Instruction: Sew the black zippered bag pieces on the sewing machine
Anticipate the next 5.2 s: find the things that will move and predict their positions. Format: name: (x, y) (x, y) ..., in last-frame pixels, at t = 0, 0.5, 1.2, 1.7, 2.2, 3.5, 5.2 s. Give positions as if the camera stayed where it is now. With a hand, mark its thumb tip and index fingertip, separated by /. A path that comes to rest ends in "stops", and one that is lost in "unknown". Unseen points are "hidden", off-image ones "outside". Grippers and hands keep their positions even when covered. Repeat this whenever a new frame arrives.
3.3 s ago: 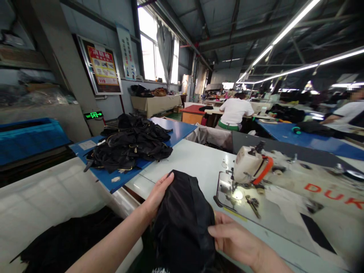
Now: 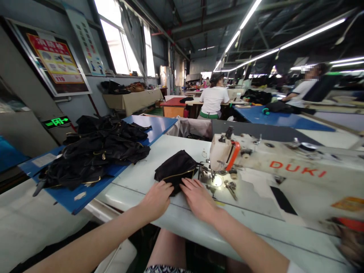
black zippered bag piece: (176, 170) (179, 165) (179, 168) (179, 168) (179, 168) (179, 168) (197, 164)
small black fabric tab: hidden hidden (283, 200) (283, 202) (287, 203) (181, 193) hidden
left hand: (169, 196)/(176, 190) (180, 192)/(183, 187) (188, 212)/(194, 207) (193, 222)/(200, 217) (195, 223)/(204, 219) (183, 193)/(180, 199) (204, 186)/(213, 182)
right hand: (188, 194)/(179, 186) (285, 204)/(279, 199) (294, 209)/(293, 214) (291, 209)/(291, 212) (301, 207)/(298, 209) (220, 225)/(212, 220) unknown

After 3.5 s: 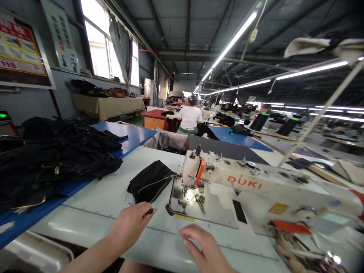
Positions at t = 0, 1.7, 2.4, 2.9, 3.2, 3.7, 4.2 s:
black zippered bag piece: (151, 182) (171, 178) (178, 182) (180, 183) (192, 193) (195, 192) (196, 193)
left hand: (151, 211)/(148, 219) (174, 202)/(183, 197) (171, 199)/(179, 191) (176, 201)/(184, 194) (176, 207)/(180, 205) (172, 207)/(181, 202) (174, 199)/(173, 202)

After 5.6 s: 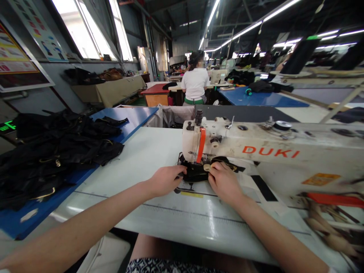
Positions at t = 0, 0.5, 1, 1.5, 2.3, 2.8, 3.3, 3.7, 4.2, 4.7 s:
small black fabric tab: hidden (177, 204) (181, 206) (180, 209) (188, 180) (189, 177) (191, 179) (190, 177) (189, 175) (188, 174)
left hand: (179, 177)/(185, 174) (182, 209)/(183, 178) (194, 216)/(187, 176) (186, 217)/(190, 190) (183, 187)/(187, 187) (185, 175)/(188, 176) (185, 183)/(191, 181) (182, 185)/(189, 182) (180, 180)/(187, 180) (179, 179)/(187, 179)
right hand: (210, 174)/(206, 173) (182, 207)/(178, 208) (184, 207)/(182, 201) (186, 204)/(186, 198) (196, 181)/(189, 177) (197, 168)/(199, 175) (198, 175)/(196, 178) (201, 184)/(193, 180) (199, 184)/(192, 180) (198, 184)/(190, 178)

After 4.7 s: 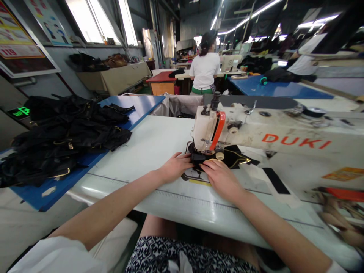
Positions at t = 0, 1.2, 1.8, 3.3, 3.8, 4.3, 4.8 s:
left hand: (187, 168)/(195, 168) (197, 166)/(194, 166) (197, 169)/(199, 166) (198, 169)/(203, 164) stops
right hand: (207, 173)/(199, 167) (206, 174)/(199, 166) (206, 174)/(198, 166) (210, 167)/(206, 162) stops

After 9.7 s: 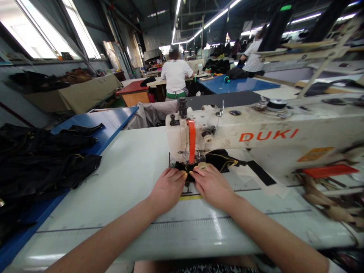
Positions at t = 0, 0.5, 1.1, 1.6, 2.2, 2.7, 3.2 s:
black zippered bag piece: (201, 165) (200, 165) (201, 165) (201, 165) (201, 164) (202, 164) (148, 153)
left hand: (184, 182)/(189, 177) (184, 181)/(188, 176) (184, 181)/(187, 175) (184, 182)/(187, 174) (184, 182)/(187, 175) (181, 179)/(184, 174) (168, 170)/(171, 171)
right hand: (195, 180)/(191, 177) (195, 179)/(189, 175) (194, 179)/(189, 173) (194, 179)/(188, 173) (193, 179)/(188, 173) (194, 179)/(189, 173) (200, 176)/(195, 170)

